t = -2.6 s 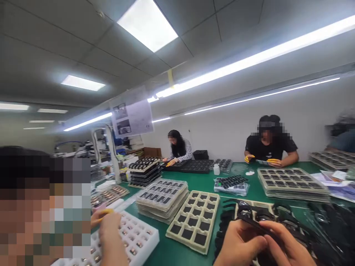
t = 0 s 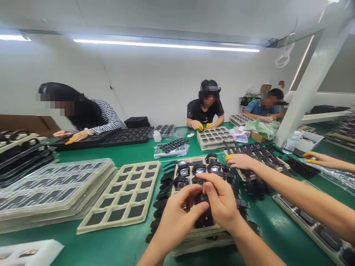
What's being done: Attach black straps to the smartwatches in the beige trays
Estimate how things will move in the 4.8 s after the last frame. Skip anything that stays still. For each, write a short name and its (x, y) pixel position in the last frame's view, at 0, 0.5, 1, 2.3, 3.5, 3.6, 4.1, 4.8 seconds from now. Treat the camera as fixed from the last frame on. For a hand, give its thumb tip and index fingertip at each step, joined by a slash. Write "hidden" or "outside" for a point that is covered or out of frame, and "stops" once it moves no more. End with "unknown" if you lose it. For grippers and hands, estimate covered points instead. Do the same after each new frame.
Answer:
black smartwatch with strap: (203, 189) (205, 185) (208, 182) (211, 190) (200, 187) (201, 187) (205, 190) (210, 192)
left hand: (206, 202)/(206, 190) (207, 197)/(207, 185) (209, 193)/(205, 180) (210, 199)/(210, 187) (205, 191)/(203, 182) (205, 190)/(203, 181) (205, 192)/(200, 187) (196, 197)/(199, 193)
right hand: (206, 184)/(196, 178) (207, 185)/(200, 177) (212, 181)/(206, 176) (221, 182)/(215, 185) (208, 184)/(198, 178) (209, 183)/(198, 177) (205, 190)/(197, 185) (201, 191)/(202, 191)

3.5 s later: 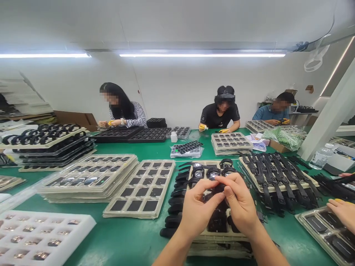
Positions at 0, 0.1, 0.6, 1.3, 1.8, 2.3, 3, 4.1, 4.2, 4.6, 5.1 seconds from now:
black smartwatch with strap: (217, 188) (217, 189) (222, 193) (224, 196) (224, 197) (228, 201) (209, 166) hidden hidden hidden (212, 164)
black smartwatch with strap: (197, 166) (197, 166) (197, 166) (197, 166) (197, 166) (197, 166) (197, 166) (196, 166) (196, 165) (191, 153) (190, 206)
left hand: (222, 193)/(220, 184) (222, 192)/(220, 184) (222, 195)/(217, 189) (213, 197)/(217, 194) (216, 202)/(223, 196) (214, 209)/(223, 203) (156, 184)/(161, 181) (155, 184)/(159, 184) (155, 183)/(160, 183) (148, 179)/(153, 175) (203, 185)/(200, 199)
right hand: (225, 187)/(215, 179) (226, 186)/(216, 178) (223, 192)/(215, 186) (218, 193)/(218, 193) (217, 199)/(218, 195) (224, 199)/(225, 200) (204, 159)/(205, 158) (197, 165)/(199, 161) (197, 164)/(199, 161) (190, 158)/(191, 157) (201, 197)/(196, 202)

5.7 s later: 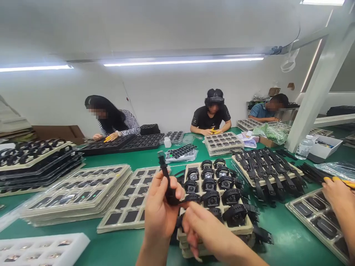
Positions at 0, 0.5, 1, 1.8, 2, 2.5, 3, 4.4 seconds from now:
black smartwatch with strap: (171, 196) (210, 194) (211, 194) (206, 182) (204, 180) (207, 186) (205, 185) (219, 201)
left hand: (169, 176)/(170, 175) (204, 184)/(204, 194) (217, 201)/(217, 188) (194, 181)/(203, 176) (192, 179)/(202, 174) (204, 186)/(212, 179) (205, 185)/(212, 179) (219, 190)/(230, 203)
right hand: (179, 214)/(178, 228) (228, 176)/(222, 190) (214, 185)/(211, 192) unknown

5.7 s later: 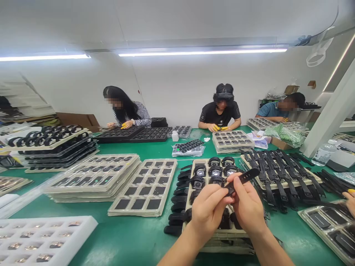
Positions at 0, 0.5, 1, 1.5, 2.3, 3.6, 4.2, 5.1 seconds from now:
black smartwatch with strap: (232, 188) (231, 186) (210, 188) (216, 188) (217, 186) (221, 184) (225, 190) (224, 192)
left hand: (226, 199)/(231, 192) (228, 197)/(229, 195) (216, 185)/(208, 174) (213, 182)/(208, 170) (223, 192)/(222, 180) (225, 190)/(226, 186) (232, 203)/(229, 186) (229, 199)/(226, 187)
right hand: (235, 179)/(226, 182) (234, 179)/(225, 171) (217, 194)/(208, 181) (216, 198)/(211, 181) (224, 183)/(220, 184) (228, 187)/(223, 187) (233, 191)/(226, 179) (234, 191)/(227, 192)

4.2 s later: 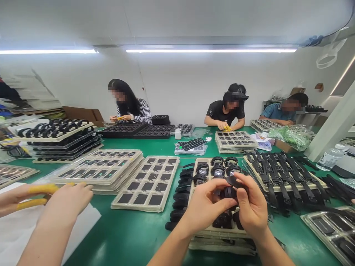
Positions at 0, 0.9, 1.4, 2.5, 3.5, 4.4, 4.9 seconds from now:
black smartwatch with strap: (229, 189) (228, 191) (230, 188) (226, 189) (228, 207) (233, 162) (200, 161)
left hand: (236, 202)/(234, 185) (234, 198)/(230, 186) (227, 189)/(224, 178) (228, 190)/(228, 182) (215, 200)/(219, 204) (162, 183)/(167, 189) (137, 184)/(142, 191)
right hand: (238, 190)/(231, 178) (239, 190)/(232, 191) (237, 186)/(233, 183) (231, 187)/(224, 183) (221, 208)/(223, 203) (226, 160)/(224, 161) (196, 160)/(196, 158)

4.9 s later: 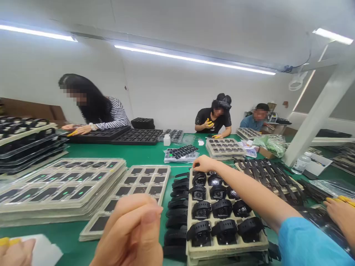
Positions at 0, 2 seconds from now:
black smartwatch with strap: (199, 171) (211, 170)
left hand: (154, 207)/(158, 215) (203, 233)/(193, 235)
right hand: (193, 169)/(192, 167) (253, 204)/(244, 206)

